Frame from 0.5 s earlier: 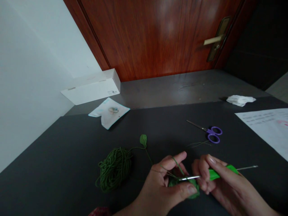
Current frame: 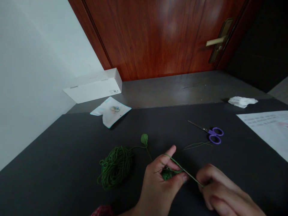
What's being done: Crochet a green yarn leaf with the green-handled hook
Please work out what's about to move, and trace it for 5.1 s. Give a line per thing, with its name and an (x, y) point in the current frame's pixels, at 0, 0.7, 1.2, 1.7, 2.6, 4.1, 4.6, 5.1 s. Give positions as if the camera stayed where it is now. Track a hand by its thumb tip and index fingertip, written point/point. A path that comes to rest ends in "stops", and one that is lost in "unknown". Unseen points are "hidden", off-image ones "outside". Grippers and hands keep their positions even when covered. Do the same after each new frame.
green-handled crochet hook: (216, 198) (248, 208) (252, 191) (246, 186) (213, 165) (203, 199) (226, 208) (247, 196)
green crochet leaf in progress: (170, 175) (191, 200) (190, 204) (191, 203) (186, 181) (169, 172) (185, 183) (191, 194)
left hand: (187, 177)/(182, 176) (201, 202)/(195, 165) outside/(208, 183) outside/(208, 183) (195, 184)/(184, 151) (178, 171)/(179, 170) (195, 184)/(186, 154) (199, 197)/(197, 165)
right hand: (221, 204)/(210, 212) outside (239, 174)/(233, 205) (232, 169)/(231, 203) (202, 149)/(202, 170) (203, 197)/(198, 211) outside/(205, 206) (234, 169)/(226, 196)

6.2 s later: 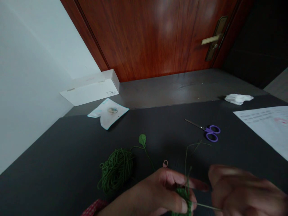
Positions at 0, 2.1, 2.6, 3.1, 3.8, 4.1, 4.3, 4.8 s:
green-handled crochet hook: (216, 209) hidden hidden (264, 207) (239, 182) (237, 180) (235, 179) (218, 167)
green crochet leaf in progress: (184, 201) (188, 207) (186, 205) (188, 208) (188, 199) (186, 199) (186, 198) (185, 184)
left hand: outside/(208, 193) outside outside outside (201, 212)/(205, 185) (201, 202)/(202, 180) (198, 199)/(199, 176) (198, 197)/(193, 163)

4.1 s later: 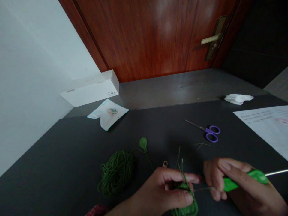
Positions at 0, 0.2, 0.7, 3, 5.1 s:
green-handled crochet hook: (236, 182) (235, 181) (218, 169) hidden hidden
green crochet leaf in progress: (186, 201) (185, 200) (185, 186) (188, 206) (165, 174)
left hand: (201, 205)/(202, 181) (197, 201)/(199, 178) (198, 199)/(193, 164) outside/(203, 186) (176, 171)/(175, 154)
right hand: (218, 163)/(219, 194) (216, 162)/(217, 194) (202, 153)/(206, 176) unknown

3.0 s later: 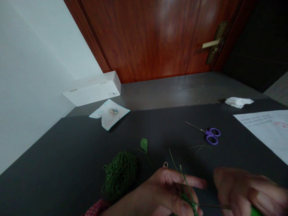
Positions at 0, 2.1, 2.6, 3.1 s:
green crochet leaf in progress: (189, 205) (166, 174) (175, 174) (183, 188)
left hand: outside/(203, 186) (176, 171)/(176, 154) (185, 178)/(183, 172) (190, 185)/(183, 155)

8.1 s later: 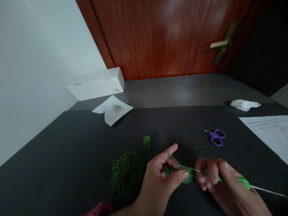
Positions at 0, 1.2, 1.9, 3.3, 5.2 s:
green-handled crochet hook: (223, 179) hidden (245, 184) (240, 184) hidden
green crochet leaf in progress: (182, 175) (193, 204) (193, 208) (187, 183) (176, 174)
left hand: (188, 173)/(178, 149) (200, 203)/(201, 169) (200, 214)/(212, 184) (194, 185)/(184, 151) (188, 175)/(179, 149)

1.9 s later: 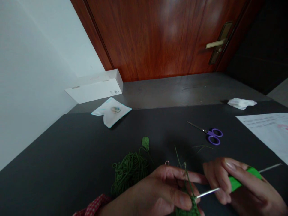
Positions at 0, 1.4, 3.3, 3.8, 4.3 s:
green-handled crochet hook: (238, 181) (234, 181) hidden (219, 206) (234, 197)
green crochet leaf in progress: (189, 207) (185, 182) (174, 174) (184, 188) (187, 189)
left hand: (195, 212)/(208, 183) (191, 184)/(181, 152) (185, 175)/(176, 150) (195, 189)/(185, 155) (191, 190)/(193, 175)
right hand: (224, 161)/(227, 198) (220, 166)/(214, 190) unknown

